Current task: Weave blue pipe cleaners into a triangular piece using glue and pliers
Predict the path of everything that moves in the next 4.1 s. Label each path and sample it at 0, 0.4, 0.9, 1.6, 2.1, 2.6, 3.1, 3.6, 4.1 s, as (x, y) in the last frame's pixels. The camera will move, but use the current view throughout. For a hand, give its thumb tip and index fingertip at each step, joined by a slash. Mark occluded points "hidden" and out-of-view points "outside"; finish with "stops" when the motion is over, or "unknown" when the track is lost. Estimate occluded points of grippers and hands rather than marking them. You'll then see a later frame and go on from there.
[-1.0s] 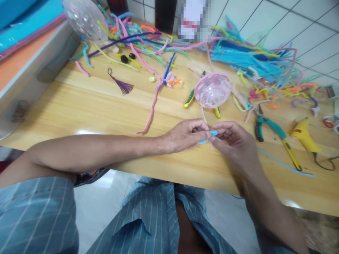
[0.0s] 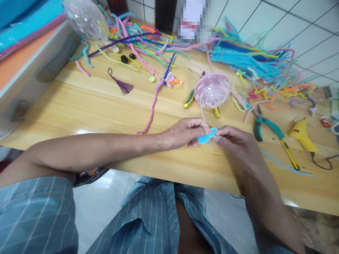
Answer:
blue woven pipe cleaner triangle with a long tail: (207, 137) (209, 138) (207, 139) (208, 146) (208, 150) (208, 151) (207, 147) (210, 139) (209, 136)
left hand: (210, 130)/(206, 136) (218, 136)/(207, 136) (220, 135)/(208, 138) (220, 141)/(211, 145) (223, 145)/(210, 149) (223, 145)/(209, 150) (224, 137)/(210, 141) (219, 143)/(213, 140) (219, 144)/(213, 134)
right hand: (211, 136)/(213, 141) (213, 136)/(214, 140) (212, 137)/(214, 141) (214, 143)/(217, 144) (214, 146)/(216, 145) (213, 147)/(213, 142) (211, 146)/(214, 146) (211, 137)/(215, 139) (215, 135)/(217, 138)

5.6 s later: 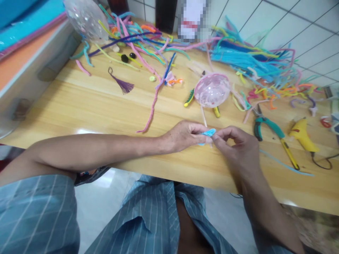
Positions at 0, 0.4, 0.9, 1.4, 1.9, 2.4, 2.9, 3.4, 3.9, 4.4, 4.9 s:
blue woven pipe cleaner triangle with a long tail: (207, 136) (206, 137) (204, 139) (205, 133) (210, 135) (210, 135) (208, 138) (207, 139) (211, 138) (216, 140) (217, 147)
left hand: (220, 145)/(212, 142) (219, 139)/(210, 141) (217, 140)/(209, 143) (211, 130)/(209, 126) (214, 135)/(213, 129) (217, 139)/(210, 134) (218, 135)/(209, 133) (219, 133)/(203, 138) (222, 135)/(214, 135) (227, 137)/(217, 136) (231, 145)/(218, 141)
right hand: (214, 136)/(215, 139) (214, 136)/(215, 140) (215, 136)/(215, 139) (224, 133)/(225, 130) (215, 128)/(213, 130) (211, 131)/(216, 128) (211, 131)/(214, 131) (215, 130)/(218, 132) (217, 133)/(223, 130) (229, 131)/(231, 127) (227, 131)/(229, 133)

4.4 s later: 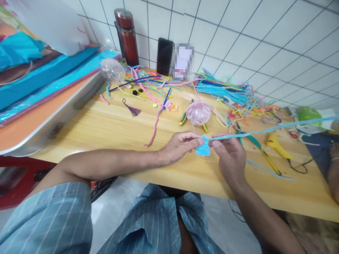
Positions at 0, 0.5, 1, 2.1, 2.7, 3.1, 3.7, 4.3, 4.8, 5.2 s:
blue woven pipe cleaner triangle with a long tail: (203, 147) (205, 152) (208, 158) (213, 145) (212, 146) (211, 148) (211, 149) (209, 148) (206, 148) (204, 148)
left hand: (208, 144)/(204, 145) (210, 148)/(205, 148) (210, 155)/(209, 157) (211, 145)/(213, 146) (213, 144)/(208, 140) (216, 146)/(206, 144) (211, 144)/(203, 146) (206, 140)/(199, 145) (204, 141)/(200, 146) (201, 145)/(197, 147)
right hand: (211, 140)/(212, 138) (211, 141)/(212, 143) (211, 146)/(212, 150) (213, 150)/(214, 142) (213, 146)/(212, 145) (214, 142)/(214, 146) (210, 142)/(212, 145) (213, 141)/(211, 137) (205, 141)/(205, 144) (205, 142)/(204, 145)

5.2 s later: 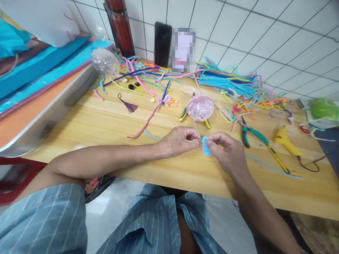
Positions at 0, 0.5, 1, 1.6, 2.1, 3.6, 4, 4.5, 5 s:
left hand: (203, 143)/(198, 145) (202, 144)/(195, 146) (202, 143)/(202, 138) (197, 139)/(199, 138) (199, 138)/(202, 139) (207, 145)/(197, 147) (207, 141)/(198, 146) (208, 143)/(198, 148) (209, 146)/(199, 149)
right hand: (207, 140)/(206, 143) (205, 143)/(205, 146) (205, 141)/(206, 144) (206, 136)/(209, 139) (203, 138)/(205, 142) (200, 145)/(202, 146) (200, 144)/(202, 144) (205, 139)/(205, 140) (204, 138)/(205, 142)

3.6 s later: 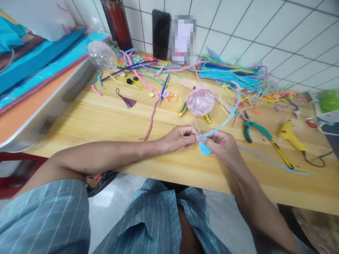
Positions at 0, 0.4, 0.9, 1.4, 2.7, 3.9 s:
left hand: (206, 139)/(196, 141) (206, 135)/(198, 141) (207, 137)/(197, 142) (208, 140)/(198, 144) (205, 140)/(204, 142) (203, 146)/(207, 146)
right hand: (199, 140)/(202, 140) (200, 139)/(202, 139) (205, 133)/(205, 134) (204, 133)/(205, 136) (207, 140)/(206, 136) (210, 138)/(209, 137)

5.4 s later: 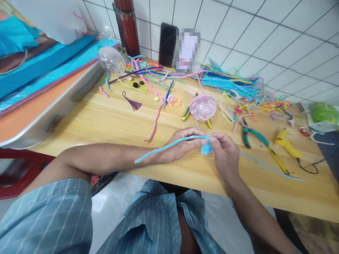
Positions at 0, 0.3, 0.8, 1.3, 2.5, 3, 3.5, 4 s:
left hand: (210, 142)/(206, 138) (210, 141)/(202, 140) (209, 141)/(202, 140) (207, 141)/(204, 142) (206, 141)/(203, 140) (208, 144)/(200, 143) (208, 143)/(201, 140) (207, 142)/(205, 141)
right hand: (210, 137)/(208, 138) (206, 137)/(206, 137) (202, 139)/(205, 141) (204, 139)/(206, 141) (203, 142)/(204, 144) (203, 144)/(203, 145) (205, 143)/(202, 144) (205, 141)/(205, 143)

